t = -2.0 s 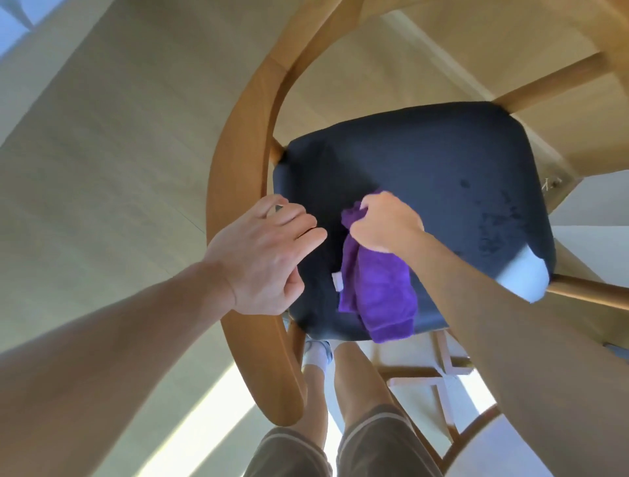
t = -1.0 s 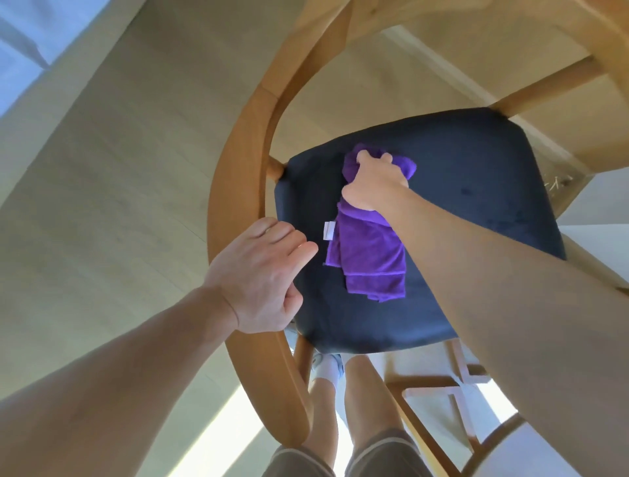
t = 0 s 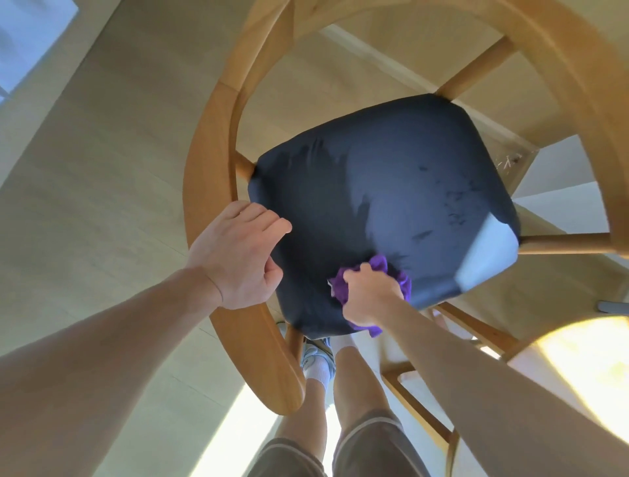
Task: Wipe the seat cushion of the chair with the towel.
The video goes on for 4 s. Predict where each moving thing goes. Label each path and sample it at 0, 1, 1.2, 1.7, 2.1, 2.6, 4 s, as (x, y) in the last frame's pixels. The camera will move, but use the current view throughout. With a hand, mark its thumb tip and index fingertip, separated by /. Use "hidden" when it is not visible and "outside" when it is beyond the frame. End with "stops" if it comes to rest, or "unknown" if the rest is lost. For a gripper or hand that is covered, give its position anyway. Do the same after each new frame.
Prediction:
purple towel: (371, 292) (402, 274) (384, 291) (395, 288) (424, 293) (398, 299) (461, 305)
left hand: (271, 265)/(277, 235) (266, 272)/(273, 244) (266, 271)/(274, 241) (354, 236)/(391, 202) (324, 242)/(397, 213) (330, 241)/(397, 214) (402, 259)/(477, 220)
right hand: (353, 302)/(351, 285) (402, 239)/(417, 228) (358, 289)/(359, 272) (372, 271)/(378, 259) (455, 271)/(465, 271) (407, 284)/(410, 282) (474, 280)/(490, 291)

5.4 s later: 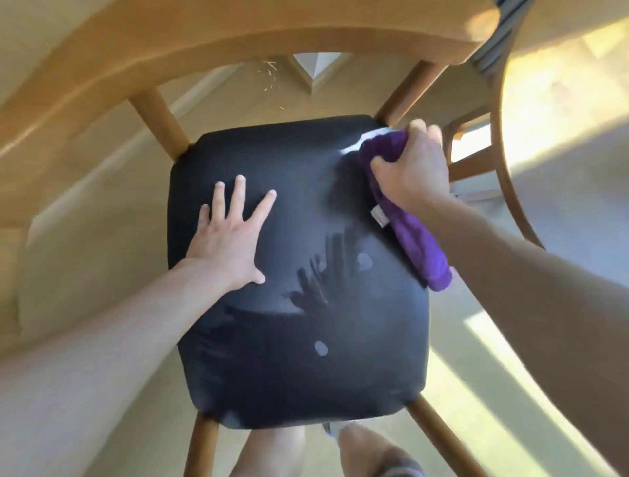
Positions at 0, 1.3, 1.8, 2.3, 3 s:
purple towel: (405, 211) (386, 283) (348, 319) (339, 254) (341, 302)
left hand: (265, 275)/(270, 186) (261, 276)/(278, 196) stops
right hand: (377, 157)/(398, 145) (326, 273)/(337, 265) (285, 326)/(286, 294) (318, 236)/(321, 204) (318, 312)/(316, 283)

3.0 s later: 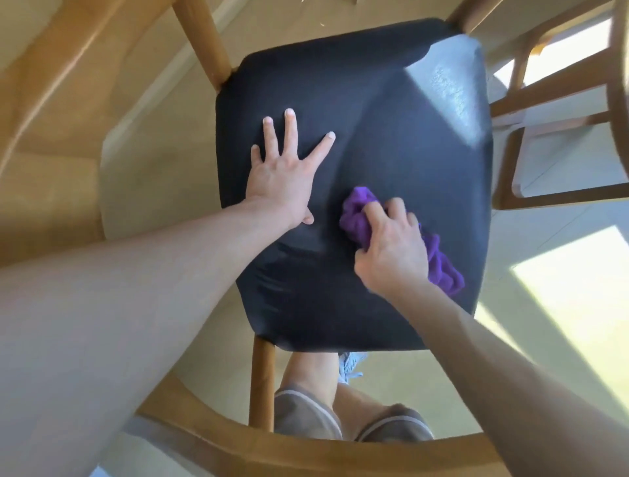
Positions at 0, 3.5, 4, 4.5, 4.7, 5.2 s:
purple towel: (395, 241) (312, 307) (284, 274) (305, 304) (300, 296) (279, 284)
right hand: (370, 250)/(369, 221) (292, 359)/(271, 344) (248, 311)/(215, 285) (295, 366)/(272, 349) (298, 358)/(258, 338) (251, 320)/(225, 293)

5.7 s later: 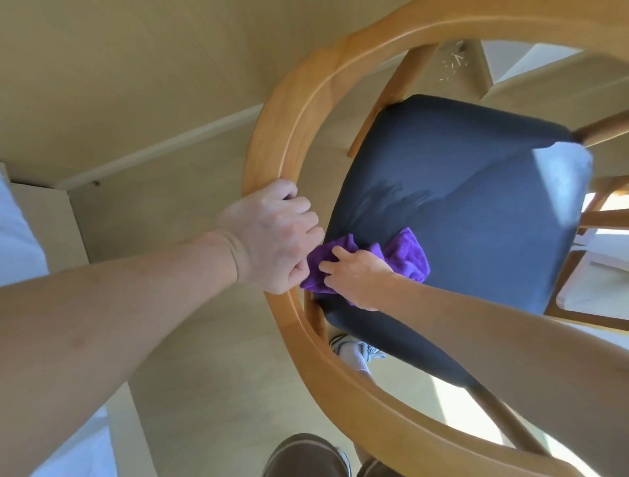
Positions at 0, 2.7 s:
purple towel: (371, 261) (455, 203)
left hand: (306, 240)/(290, 239) (469, 69)/(463, 62)
right hand: (345, 286)/(333, 280) (479, 194)/(483, 170)

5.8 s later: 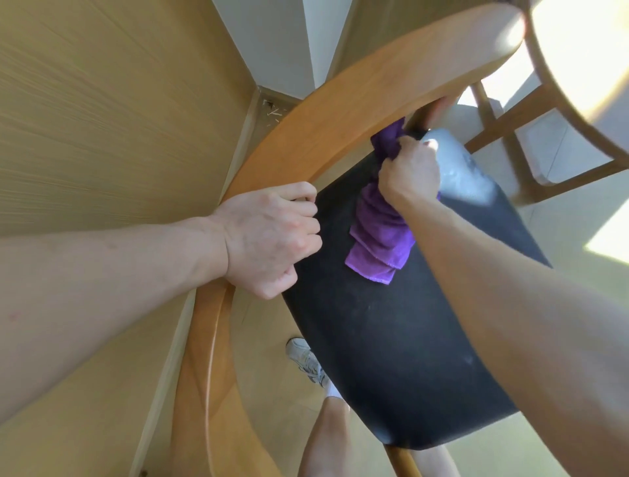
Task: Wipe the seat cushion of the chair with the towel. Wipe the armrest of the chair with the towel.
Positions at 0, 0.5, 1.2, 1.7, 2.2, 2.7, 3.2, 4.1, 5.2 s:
purple towel: (383, 211) (418, 193) (366, 281) (391, 390) outside outside hidden hidden outside
right hand: (397, 163)/(397, 155) (452, 147)/(457, 144) (344, 299)/(348, 283) (396, 401)/(386, 375) outside outside unknown

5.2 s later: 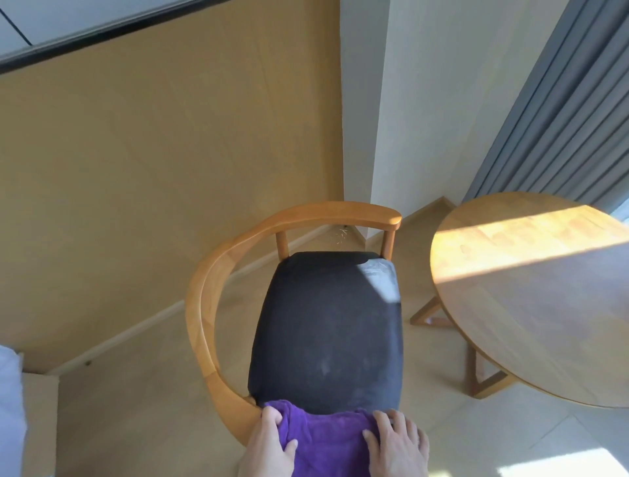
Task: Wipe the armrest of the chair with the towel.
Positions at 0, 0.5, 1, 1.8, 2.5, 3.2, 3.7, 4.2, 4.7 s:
purple towel: (327, 443) (331, 439) (341, 444) (341, 450) (320, 443) (212, 357) (242, 405) (341, 444) (354, 449)
left hand: (294, 426)/(280, 411) (315, 441)/(307, 397) (338, 427)/(321, 439) (353, 429)/(340, 432) (320, 425)/(311, 431) (213, 347)/(212, 337) (241, 395)/(236, 385) outside/(339, 427) outside/(356, 436)
right hand: (351, 455)/(363, 429) (346, 467)/(363, 441) (361, 442)/(375, 446) (389, 419)/(390, 444) (341, 429)/(349, 446) (218, 367)/(220, 371) (240, 448)/(266, 409) outside/(386, 434) (386, 473)/(385, 440)

